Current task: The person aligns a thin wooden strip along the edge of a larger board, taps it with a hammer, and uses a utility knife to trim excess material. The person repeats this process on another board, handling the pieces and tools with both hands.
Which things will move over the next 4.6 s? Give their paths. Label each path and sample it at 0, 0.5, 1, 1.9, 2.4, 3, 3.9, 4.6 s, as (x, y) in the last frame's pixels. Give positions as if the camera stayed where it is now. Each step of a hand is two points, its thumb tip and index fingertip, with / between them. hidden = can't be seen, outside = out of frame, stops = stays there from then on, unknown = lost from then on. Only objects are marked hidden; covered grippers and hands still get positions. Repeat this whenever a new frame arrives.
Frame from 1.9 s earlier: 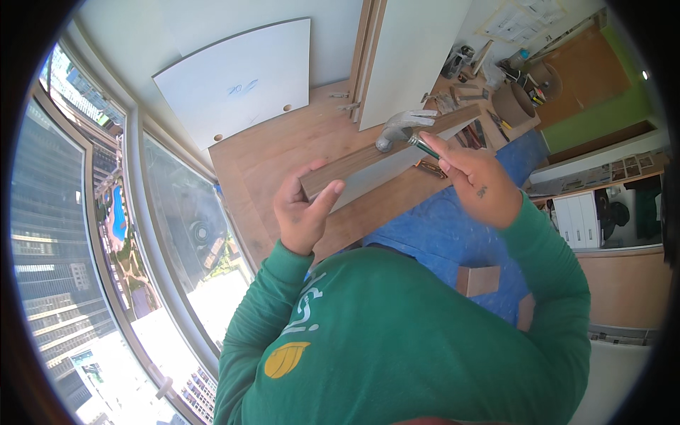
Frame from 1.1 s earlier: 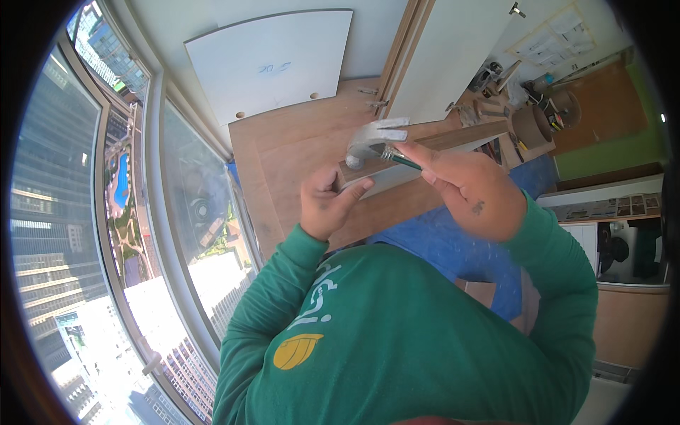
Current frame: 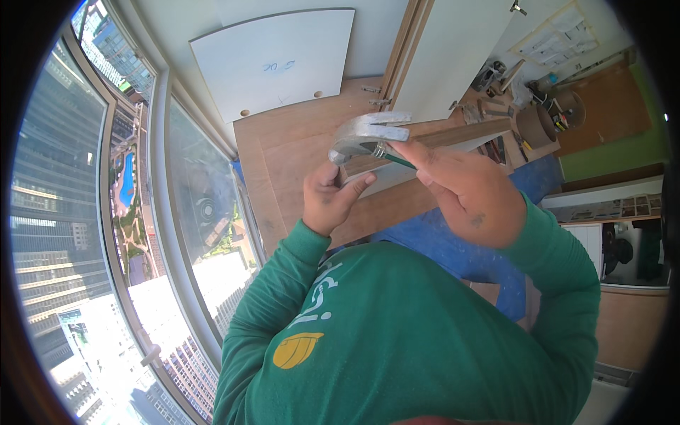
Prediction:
wood-grain board with edge strips: (425, 149) (430, 149) (425, 155) (421, 143) (429, 160) (472, 161) (487, 176) (484, 195)
claw hammer: (382, 152) (426, 148) (534, 136) (479, 136) (482, 141) stops
black and orange utility knife: (449, 173) (449, 173) (449, 173) (449, 173) (449, 173) (435, 174) (438, 202) (430, 193)
left hand: (370, 177)/(364, 159) (363, 176)/(354, 163) (335, 180)/(325, 153) (408, 139)/(399, 117) (423, 167)/(420, 143) (471, 178)/(475, 158) (489, 217)/(511, 195) (500, 194)/(482, 201)
right hand: (434, 183)/(392, 144) (428, 177)/(399, 137) (517, 152)/(515, 147) (468, 154)/(467, 155) (452, 173)/(453, 165) (435, 192)/(434, 185) (426, 212)/(420, 218) (421, 204)/(417, 195)

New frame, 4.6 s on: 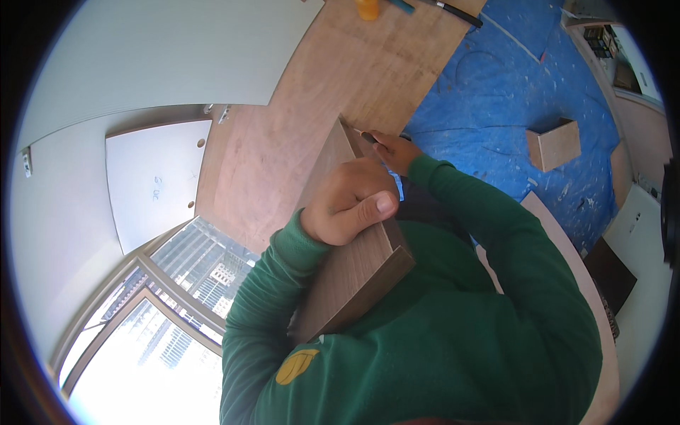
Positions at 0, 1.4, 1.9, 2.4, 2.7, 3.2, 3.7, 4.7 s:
wood-grain board with edge strips: (340, 250) (332, 242) (334, 241) (327, 237) (323, 235) (333, 238) stops
black and orange utility knife: (368, 137) (367, 131) (366, 133) (374, 138) (383, 138) (368, 133) (376, 140) (366, 133)
left hand: (395, 201)/(377, 213) (422, 215)/(396, 226) (422, 219)/(396, 226) (409, 208)/(381, 222) (406, 209)/(383, 224) (418, 215)/(394, 224) (415, 212)/(388, 223) (420, 216)/(379, 219)
right hand: (376, 146)/(368, 132) (377, 140)/(371, 129) (376, 141)/(369, 128) (383, 146)/(378, 136) (392, 146)/(386, 135) (375, 141)/(370, 129) (382, 146)/(376, 135) (374, 141)/(368, 129)

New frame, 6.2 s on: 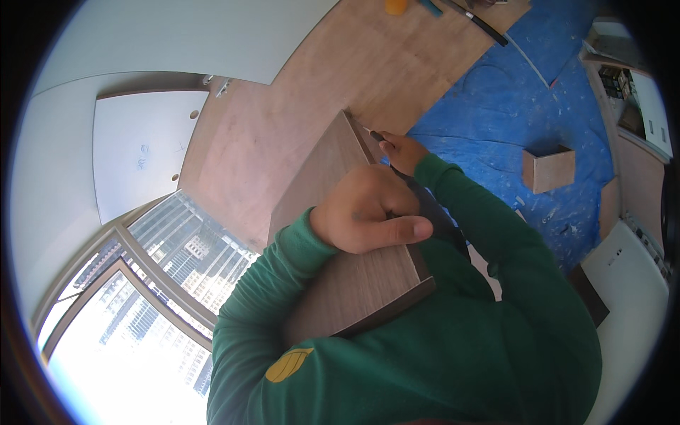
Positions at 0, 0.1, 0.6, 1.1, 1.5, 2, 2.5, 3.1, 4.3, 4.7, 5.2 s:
wood-grain board with edge strips: (340, 244) (339, 247) (328, 243) (274, 208) (268, 176) (253, 171) (218, 197) (263, 244) (247, 217) (269, 283) (272, 305)
black and orange utility knife: (375, 135) (375, 137) (385, 115) (394, 69) stops
left hand: (422, 229)/(383, 230) (419, 231)/(382, 232) (413, 228)/(375, 226) (293, 185)/(290, 192) (238, 148)/(237, 171) (244, 148)/(237, 166) (270, 128)/(259, 162) (327, 122)/(340, 113) (242, 301)/(260, 261) (224, 333)/(258, 279) (211, 332)/(235, 296)
right hand: (382, 143)/(379, 133) (381, 142)/(378, 131) (391, 129)/(391, 127) (390, 76)/(388, 58) (352, 139)/(339, 119) (353, 139)/(352, 133) (438, 139)/(442, 135) (293, 226)/(283, 155) (293, 137)/(285, 94) (368, 191)/(343, 171) (363, 279)/(315, 278)

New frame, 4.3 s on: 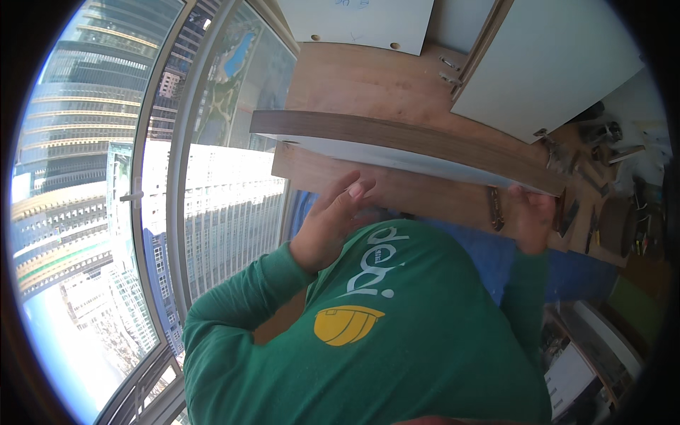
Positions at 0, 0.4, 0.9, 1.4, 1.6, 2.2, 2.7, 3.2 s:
wood-grain board with edge strips: (398, 149) (400, 205) (410, 222) (352, 205) (363, 198) (363, 128) (387, 108) (564, 46)
left hand: (351, 183)/(361, 176) (361, 189)/(387, 191) (353, 173)/(354, 174) (260, 143)/(259, 143) (253, 127)/(257, 125) (302, 95)/(307, 56) (499, 131)/(560, 35) unknown
right hand: (512, 185)/(521, 169) (490, 235)/(498, 217) (452, 269)/(464, 242) (382, 279)/(386, 262) (358, 288)/(367, 286) (383, 227)/(409, 163) (399, 173)/(367, 154) (469, 170)/(427, 141)

